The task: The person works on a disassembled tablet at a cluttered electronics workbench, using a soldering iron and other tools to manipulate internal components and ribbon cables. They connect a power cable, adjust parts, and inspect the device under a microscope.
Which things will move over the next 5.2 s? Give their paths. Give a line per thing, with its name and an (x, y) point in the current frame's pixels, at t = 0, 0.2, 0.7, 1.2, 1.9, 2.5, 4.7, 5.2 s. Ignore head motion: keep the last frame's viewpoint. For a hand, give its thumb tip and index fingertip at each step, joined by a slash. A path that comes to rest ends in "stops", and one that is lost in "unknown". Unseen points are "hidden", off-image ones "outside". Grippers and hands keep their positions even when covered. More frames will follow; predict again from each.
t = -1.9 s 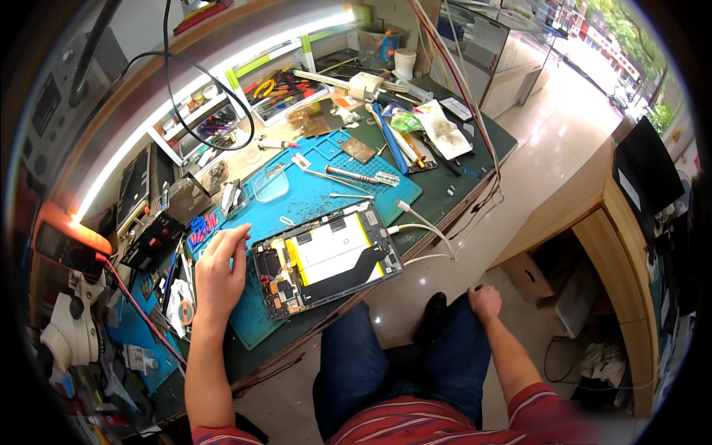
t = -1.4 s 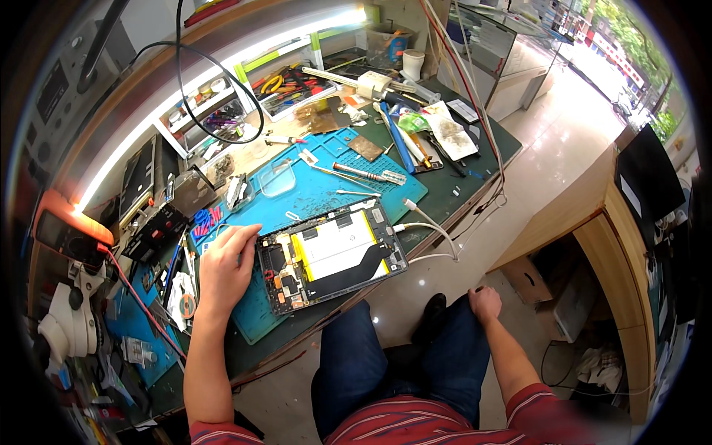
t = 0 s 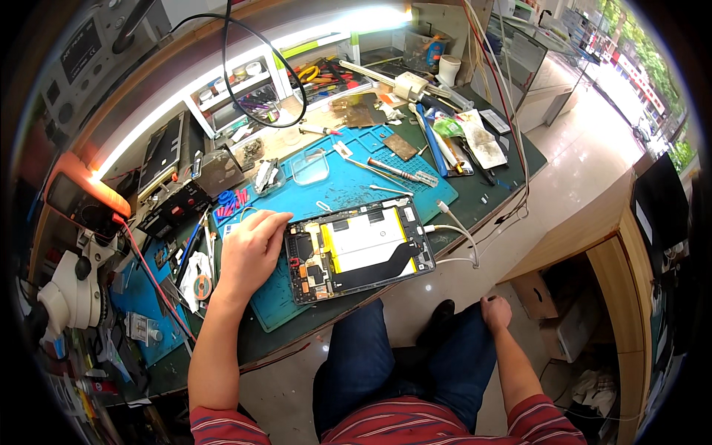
left hand: (281, 226)/(286, 217) (282, 226)/(287, 218) (282, 226)/(286, 217) (282, 226)/(286, 217) (282, 226)/(286, 217) (281, 226)/(286, 217) (310, 251)/(304, 205) (309, 251)/(303, 205)

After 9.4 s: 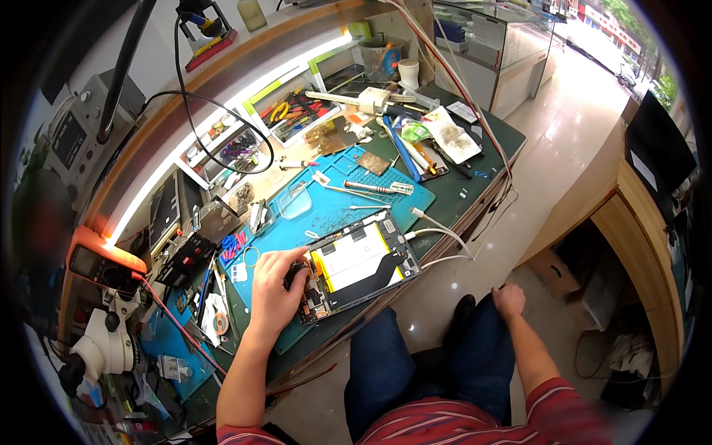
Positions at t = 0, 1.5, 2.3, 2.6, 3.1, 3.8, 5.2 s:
opened tablet with exposed battery: (354, 265) (354, 265) (354, 265) (354, 265) (354, 265) (354, 265) (477, 220)
left hand: (305, 273)/(304, 247) (310, 279)/(321, 252) (306, 277)/(312, 247) (304, 272)/(302, 240) (280, 258)/(287, 240) (281, 266)/(272, 237) (322, 315)/(319, 306)
right hand: (496, 289)/(505, 291) (495, 290)/(503, 293) (497, 290)/(504, 292) (496, 290)/(503, 292) (464, 282)/(455, 271) (478, 244)/(468, 234) (550, 260)/(535, 229)

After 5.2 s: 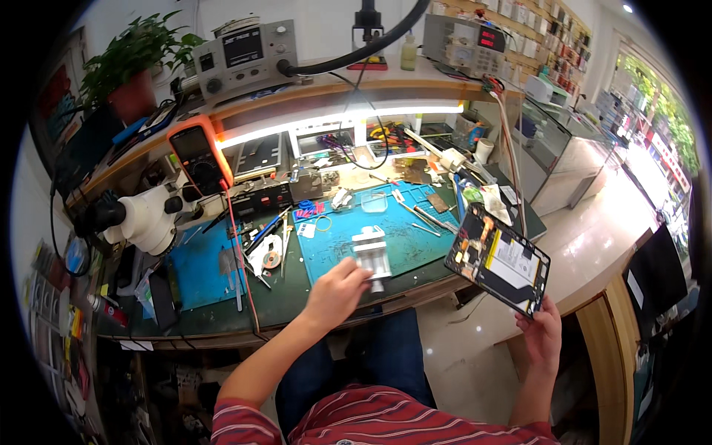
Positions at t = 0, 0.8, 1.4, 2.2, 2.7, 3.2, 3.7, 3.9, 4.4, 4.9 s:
opened tablet with exposed battery: (498, 260) (268, 287) (194, 292) stops
silver metal circuit board holder: (372, 256) (406, 253) stops
black smartphone: (164, 300) (162, 289) (155, 286) (254, 331) (621, 341) (637, 327) hidden hidden hidden hidden
translucent blue plastic bag: (146, 295) (146, 295) (166, 302) hidden hidden (152, 296) stops
left hand: (366, 287)/(368, 278) (185, 308)/(152, 298) (171, 300)/(150, 291) (243, 363)/(238, 341) (342, 375)/(346, 337) (186, 325)/(176, 310) (182, 236)/(183, 225) (191, 238)/(191, 227) (182, 243)/(180, 230) (181, 260)/(177, 241)
right hand: (535, 311)/(531, 290) (334, 329)/(330, 300) (217, 346)/(219, 342) (259, 376)/(265, 362) (615, 342)/(608, 346) (634, 334)/(634, 337) (274, 299)/(257, 288) (217, 285)/(210, 273) (229, 263)/(230, 258) (234, 254)/(234, 247)

